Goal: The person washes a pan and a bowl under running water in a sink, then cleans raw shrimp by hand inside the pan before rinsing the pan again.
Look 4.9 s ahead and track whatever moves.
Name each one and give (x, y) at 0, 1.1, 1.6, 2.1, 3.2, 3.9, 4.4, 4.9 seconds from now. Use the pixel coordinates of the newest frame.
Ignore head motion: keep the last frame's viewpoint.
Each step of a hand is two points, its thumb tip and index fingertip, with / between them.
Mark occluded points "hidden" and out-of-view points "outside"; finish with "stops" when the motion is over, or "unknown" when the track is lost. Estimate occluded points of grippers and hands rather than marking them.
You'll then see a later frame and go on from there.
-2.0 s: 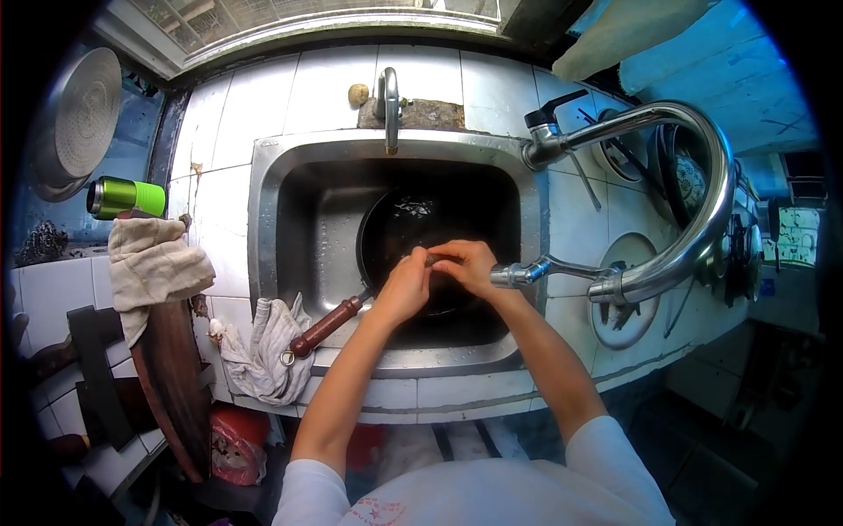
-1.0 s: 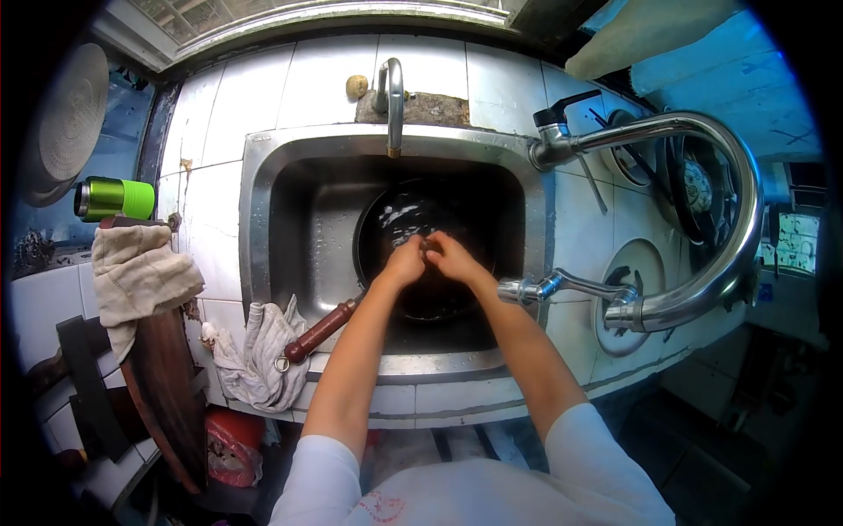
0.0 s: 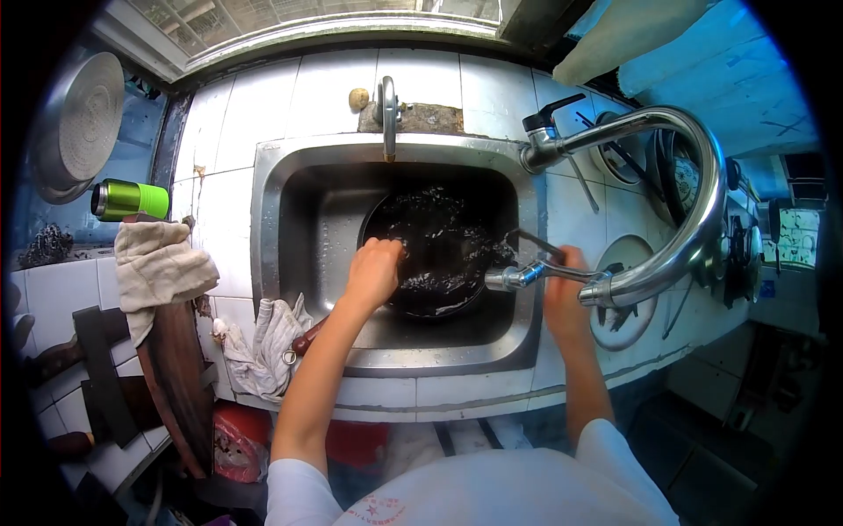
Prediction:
dark raw shrimp: hidden (407, 265) (435, 267) (424, 284) (418, 270) (427, 255) (447, 255) hidden
left hand: (391, 259)/(397, 256) (384, 273)/(386, 263) (429, 276)/(424, 272) (420, 287)/(419, 281) (412, 281)/(412, 275) (410, 256)/(409, 253) (445, 261)/(440, 258) (419, 258)/(418, 252)
right hand: (556, 265)/(558, 252) (419, 281)/(421, 271) (440, 253)/(437, 257) (430, 285)/(431, 273) (425, 271)/(420, 255) (442, 262)/(442, 245) (448, 262)/(448, 254) (626, 287)/(630, 276)

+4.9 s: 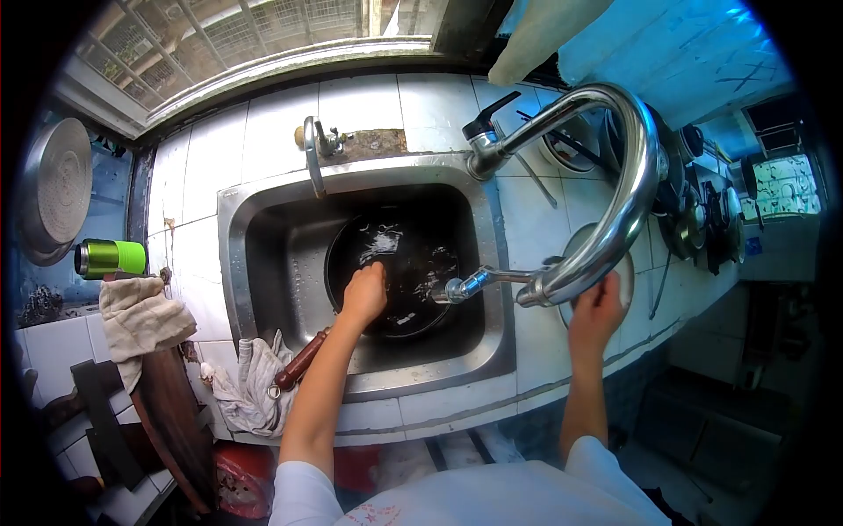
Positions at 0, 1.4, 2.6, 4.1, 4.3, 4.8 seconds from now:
dark raw shrimp: hidden hidden (361, 294) (388, 289) (388, 284) (394, 275)
left hand: (384, 281)/(382, 275) (369, 263)/(385, 276) (358, 301)/(359, 299) (388, 298)/(387, 293) (387, 293)/(386, 286) (375, 274)/(369, 272)
right hand: (588, 277)/(591, 266) (384, 264)/(373, 272) (370, 303)/(374, 293) (394, 292)/(396, 289) (394, 275)/(394, 276) (416, 274)/(418, 262)

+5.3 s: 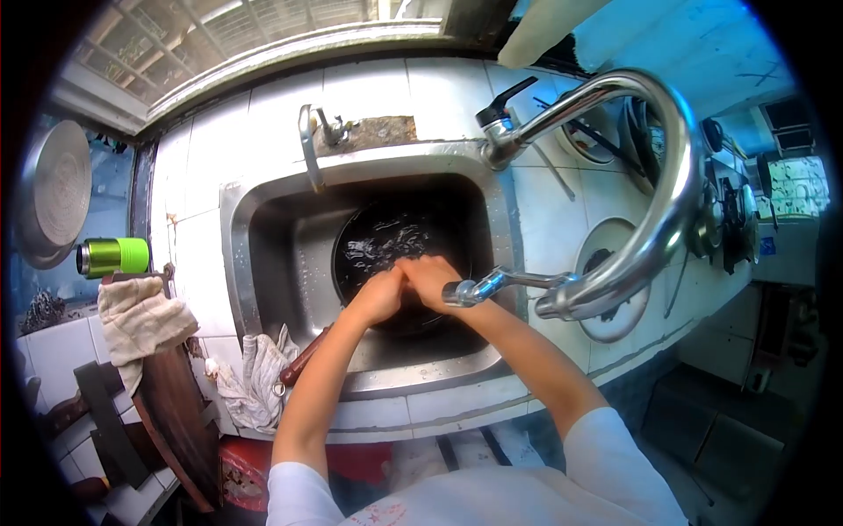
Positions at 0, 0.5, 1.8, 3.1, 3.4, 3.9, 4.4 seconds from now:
dark raw shrimp: (472, 263) (568, 257) hidden hidden hidden hidden hidden
dark raw shrimp: hidden hidden (404, 272) (393, 261) (399, 268) (543, 264) hidden
left hand: (403, 284)/(404, 276) (378, 282)/(377, 283) (401, 281)/(399, 270) (392, 270)/(389, 271) (377, 285)/(373, 281) (393, 292)/(395, 280) (414, 304)/(410, 295)
right hand: (413, 282)/(404, 266) (579, 280)/(585, 263) (408, 258)/(409, 259) (403, 260)/(406, 255) (423, 264)/(426, 263) (574, 289)/(577, 278) (573, 319)/(580, 300)

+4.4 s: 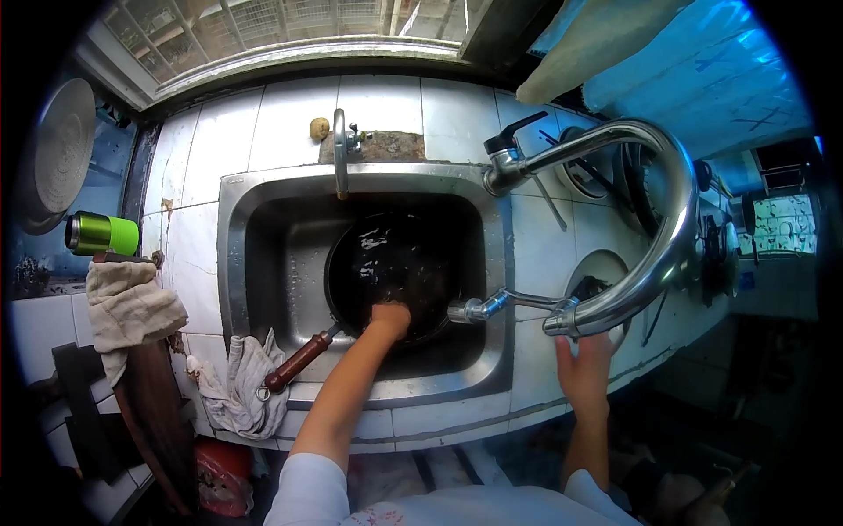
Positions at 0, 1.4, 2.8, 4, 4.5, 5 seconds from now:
dark raw shrimp: hidden (366, 274) hidden (611, 315) hidden hidden
left hand: (402, 320)/(398, 310) (366, 280)/(367, 280) (386, 292)/(385, 287) (367, 326)/(369, 327) (374, 342)/(377, 339) (395, 306)/(388, 284)
right hand: (562, 341)/(570, 323) (374, 278)/(373, 269) (398, 291)/(392, 271) (609, 324)/(621, 311) (400, 314)/(401, 307) (402, 263)/(394, 284)

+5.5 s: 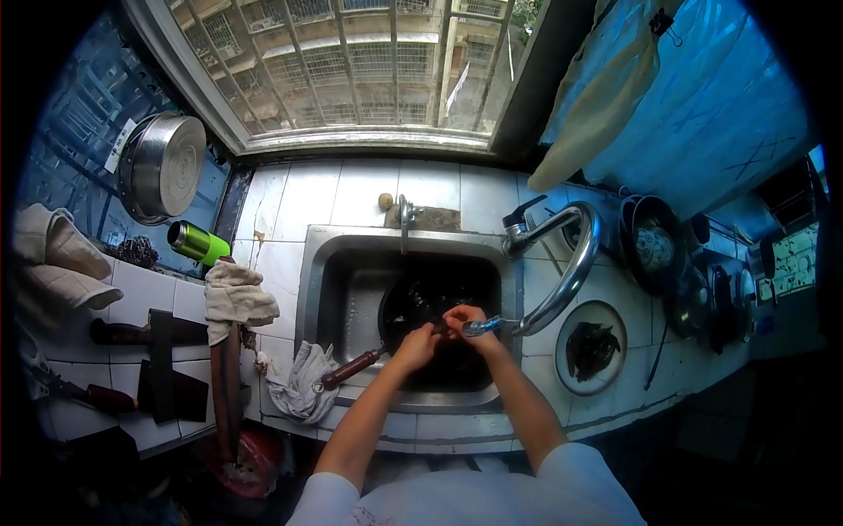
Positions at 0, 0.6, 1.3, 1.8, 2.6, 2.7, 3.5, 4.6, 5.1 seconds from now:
left hand: (438, 338)/(434, 334) (436, 339)/(437, 332) (438, 338)/(440, 340) (433, 319)/(433, 322) (428, 323)/(426, 318) (428, 325)/(425, 322) (440, 331)/(440, 333) (428, 347)/(428, 344) (414, 332)/(411, 319)
right hand: (446, 319)/(444, 317) (444, 337)/(444, 326) (436, 322)/(439, 325) (437, 327)/(438, 319) (436, 321)/(435, 316) (435, 322)/(434, 317) (445, 322)/(446, 322) (436, 323)/(441, 323) (425, 316)/(427, 309)

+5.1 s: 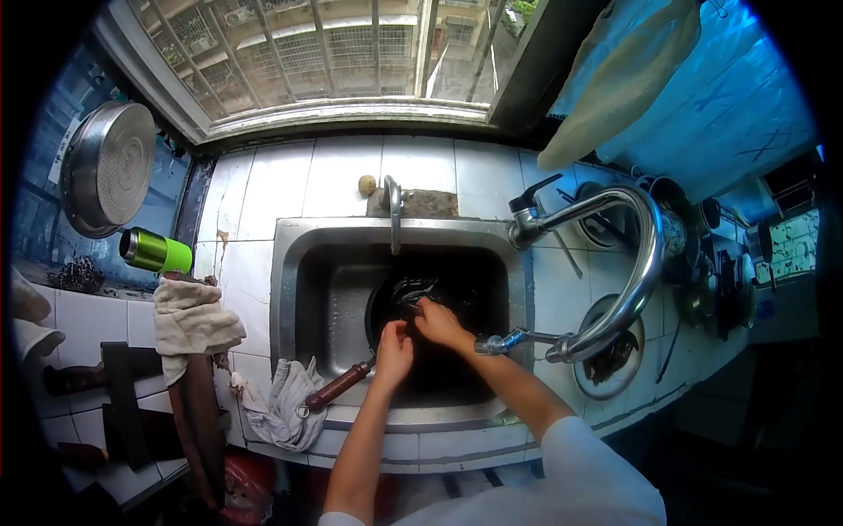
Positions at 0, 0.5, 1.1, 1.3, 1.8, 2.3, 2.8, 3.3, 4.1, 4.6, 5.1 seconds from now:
dark raw shrimp: (414, 309) (427, 324) (431, 336) (430, 326) (423, 322) (450, 316) hidden hidden hidden hidden hidden
left hand: (408, 339)/(404, 324) (424, 329)/(425, 322) (430, 334)/(431, 331) (425, 329)/(427, 326) (421, 326)/(421, 320) (439, 322)/(439, 322) (409, 338)/(409, 331) (417, 346)/(417, 340) (402, 341)/(391, 323) (395, 338)/(382, 320) (402, 342)/(382, 325)
right hand: (420, 319)/(421, 309) (437, 326)/(437, 318) (436, 327)/(437, 324) (431, 313)/(433, 315) (430, 323)/(428, 315) (466, 307)/(468, 308) (580, 350)/(592, 331) (438, 346)/(443, 345) (398, 309)/(403, 279) (390, 333)/(394, 327) (403, 347)/(405, 342)

